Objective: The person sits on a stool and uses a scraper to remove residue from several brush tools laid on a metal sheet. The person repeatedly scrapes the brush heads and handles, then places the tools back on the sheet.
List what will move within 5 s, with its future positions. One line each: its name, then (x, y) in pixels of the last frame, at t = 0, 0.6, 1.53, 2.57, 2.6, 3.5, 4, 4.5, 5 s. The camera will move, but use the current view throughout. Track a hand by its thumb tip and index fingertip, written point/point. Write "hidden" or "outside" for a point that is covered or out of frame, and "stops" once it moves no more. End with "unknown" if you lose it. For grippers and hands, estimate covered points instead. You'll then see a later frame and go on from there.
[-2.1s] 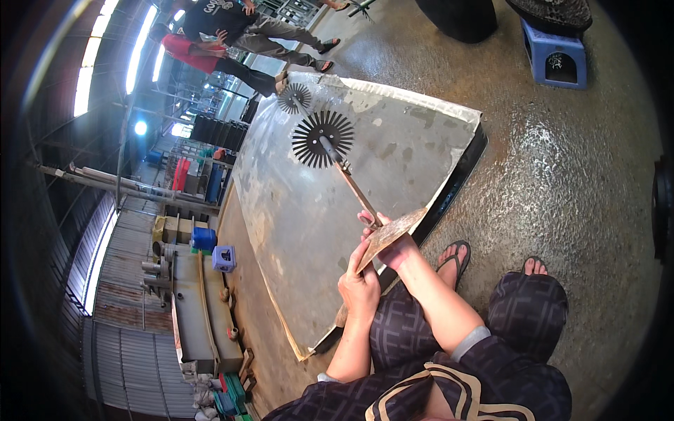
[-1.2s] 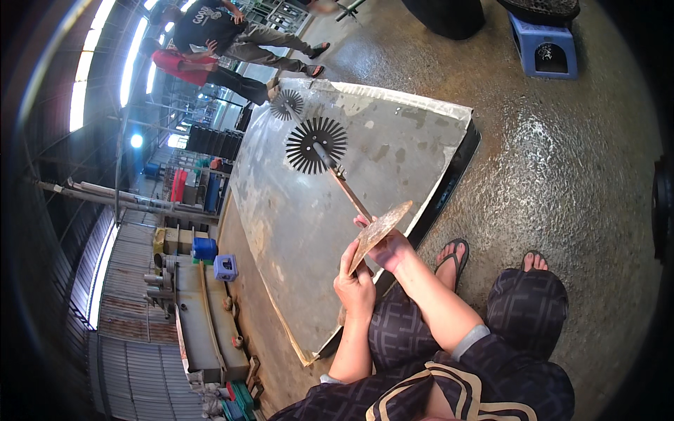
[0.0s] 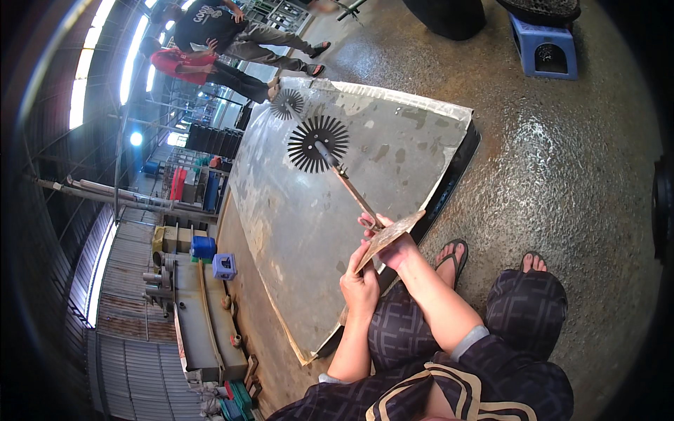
large rusty knife with wooden handle: (379, 240) (364, 234) (374, 202) (384, 131) (384, 130) (398, 124) (366, 136) (401, 155) (392, 201)
metal rod with two round brush wheels: (320, 146) (317, 152) (343, 155) (354, 161) (353, 162) (354, 158) (357, 155) (354, 162) (351, 169)
left hand: (365, 259)/(365, 245) (359, 256)/(355, 242) (380, 218)/(372, 210) (394, 132)/(396, 137) (396, 131)/(397, 137) (408, 128)/(405, 133) (375, 134)/(375, 141) (402, 158)/(402, 163) (398, 207)/(396, 208)
right hand: (378, 218)/(367, 215) (376, 222)/(368, 222) (430, 203)/(433, 206) (438, 178)/(441, 183) (437, 178)/(442, 182) (438, 175)/(449, 179) (465, 174)/(457, 177) (461, 186)/(449, 188) (450, 195)/(452, 201)

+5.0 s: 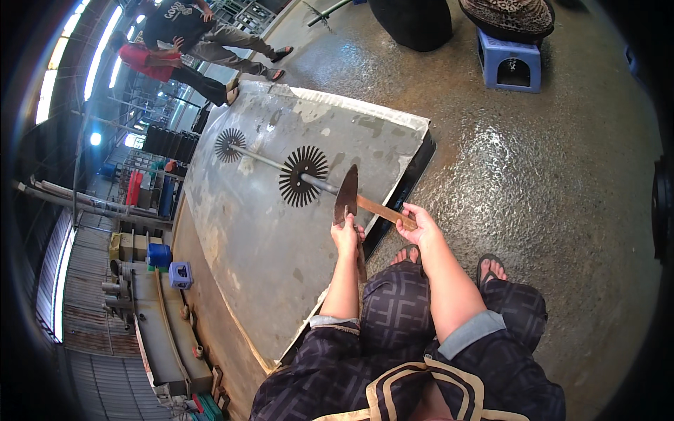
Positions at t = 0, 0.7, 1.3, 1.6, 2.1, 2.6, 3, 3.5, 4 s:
large rusty knife with wooden handle: (347, 208) (369, 206) (364, 202) (381, 212) (392, 219) (394, 211) (395, 202) (384, 194) (390, 198)
left hand: (352, 214)/(351, 215) (370, 215)/(367, 210) (366, 216)/(364, 211) (375, 220)/(372, 214) (384, 228)/(383, 223) (389, 222)/(389, 217) (392, 212)/(393, 214) (391, 210)/(391, 219) (391, 210)/(393, 220)
right hand: (404, 203)/(406, 208) (411, 200)/(410, 205) (411, 198)/(410, 203) (409, 199)/(409, 203) (419, 197)/(405, 202) stops

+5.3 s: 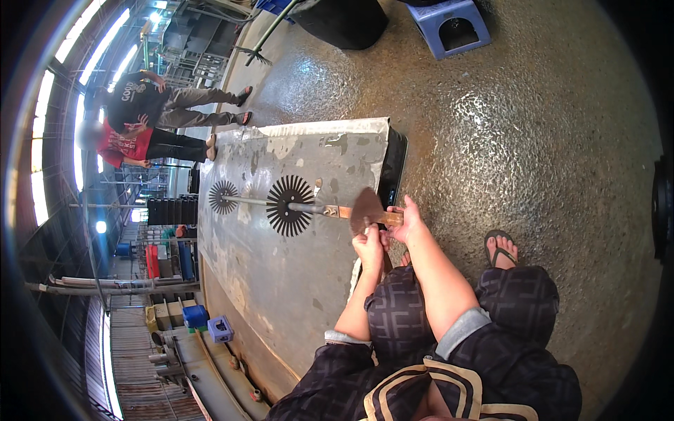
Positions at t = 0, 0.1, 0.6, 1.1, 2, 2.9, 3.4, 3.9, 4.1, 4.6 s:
right hand: (407, 195)/(390, 207) (407, 195)/(390, 206) (404, 193)/(389, 206) (402, 194)/(389, 206) (394, 196)/(390, 207) stops

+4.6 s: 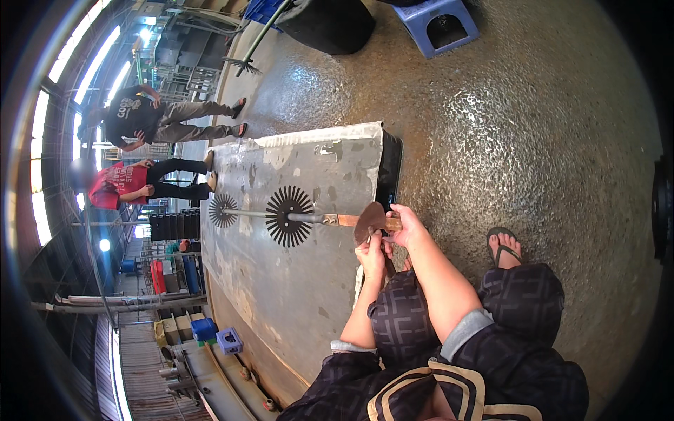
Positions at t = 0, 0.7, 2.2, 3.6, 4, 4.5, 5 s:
large rusty knife with wooden handle: (370, 223) (375, 222) (350, 231) (302, 277) (330, 247) (330, 251) (339, 234)
metal rod with two round brush wheels: (291, 216) (290, 215) (289, 217) (253, 241) (278, 242) (286, 244) (285, 242)
left hand: (377, 231)/(383, 239) (381, 231)/(387, 237) (347, 253)/(345, 237) (295, 310)/(293, 275) (327, 267)/(324, 250) (330, 267)/(329, 256) (333, 252)/(331, 241)
right hand: (391, 203)/(389, 212) (392, 204)/(389, 211) (384, 202)/(384, 210) (362, 189)/(325, 223) (406, 179)/(352, 178) (415, 181)/(377, 179) (412, 189)/(369, 181)

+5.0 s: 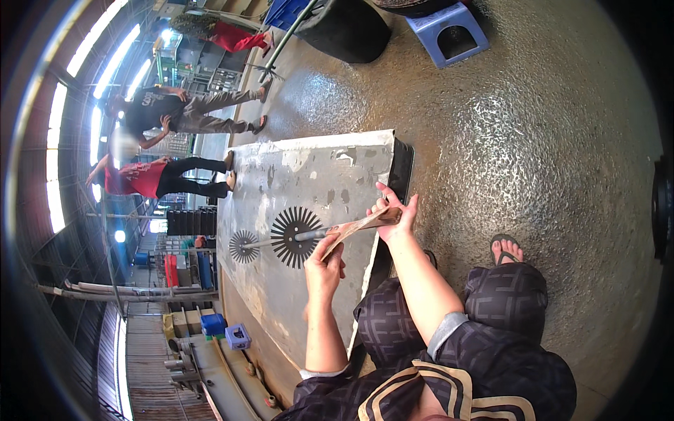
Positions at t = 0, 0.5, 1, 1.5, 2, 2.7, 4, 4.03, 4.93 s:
large rusty knife with wooden handle: (348, 232) (332, 211) (343, 204) (345, 201) (316, 211) (327, 203) (328, 187) (327, 182) (351, 248)
metal rod with two round brush wheels: (298, 237) (300, 244) (301, 245) (301, 248) (300, 251) (299, 252) (306, 248) (307, 246) (306, 231)
left hand: (341, 248)/(339, 238) (320, 222)/(339, 196) (337, 210)/(355, 190) (341, 203)/(356, 191) (341, 207)/(351, 204) (361, 201)/(366, 196) (367, 185)/(367, 179) (366, 179)/(367, 171) (357, 234)/(358, 215)
right hand: (418, 194)/(378, 185) (408, 190)/(366, 178) (408, 191)/(366, 178) (407, 192)/(366, 177) (406, 191)/(365, 176) (400, 192)/(366, 175) (410, 196)/(378, 176) (414, 196)/(381, 176) (441, 172)/(434, 173)

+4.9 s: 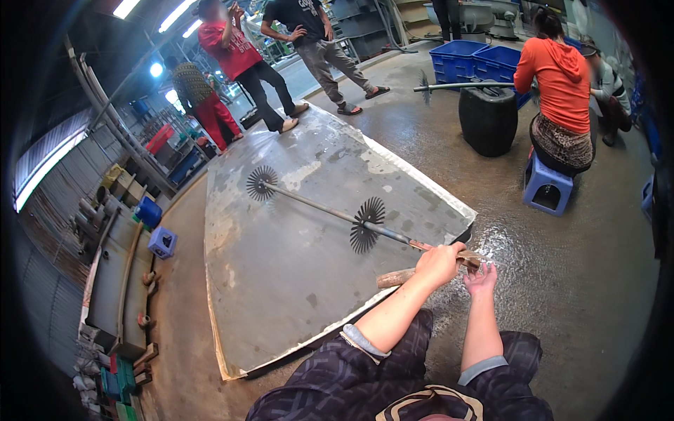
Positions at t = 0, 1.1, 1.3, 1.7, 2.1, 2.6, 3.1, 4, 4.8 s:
large rusty knife with wooden handle: (437, 267) (438, 272) (467, 289) (487, 260) (432, 248) (499, 221) (588, 186) hidden hidden
left hand: (455, 261)/(463, 249) (454, 277)/(457, 245) (458, 295)/(474, 264) (475, 273)/(483, 252) (421, 259)/(422, 234) (502, 233)/(481, 228) (586, 190)/(581, 191) (636, 190)/(633, 199) (652, 183)/(652, 192)
right hand: (493, 265)/(483, 263) (514, 269)/(512, 266) (502, 283)/(513, 265) (533, 267)/(546, 259) unknown

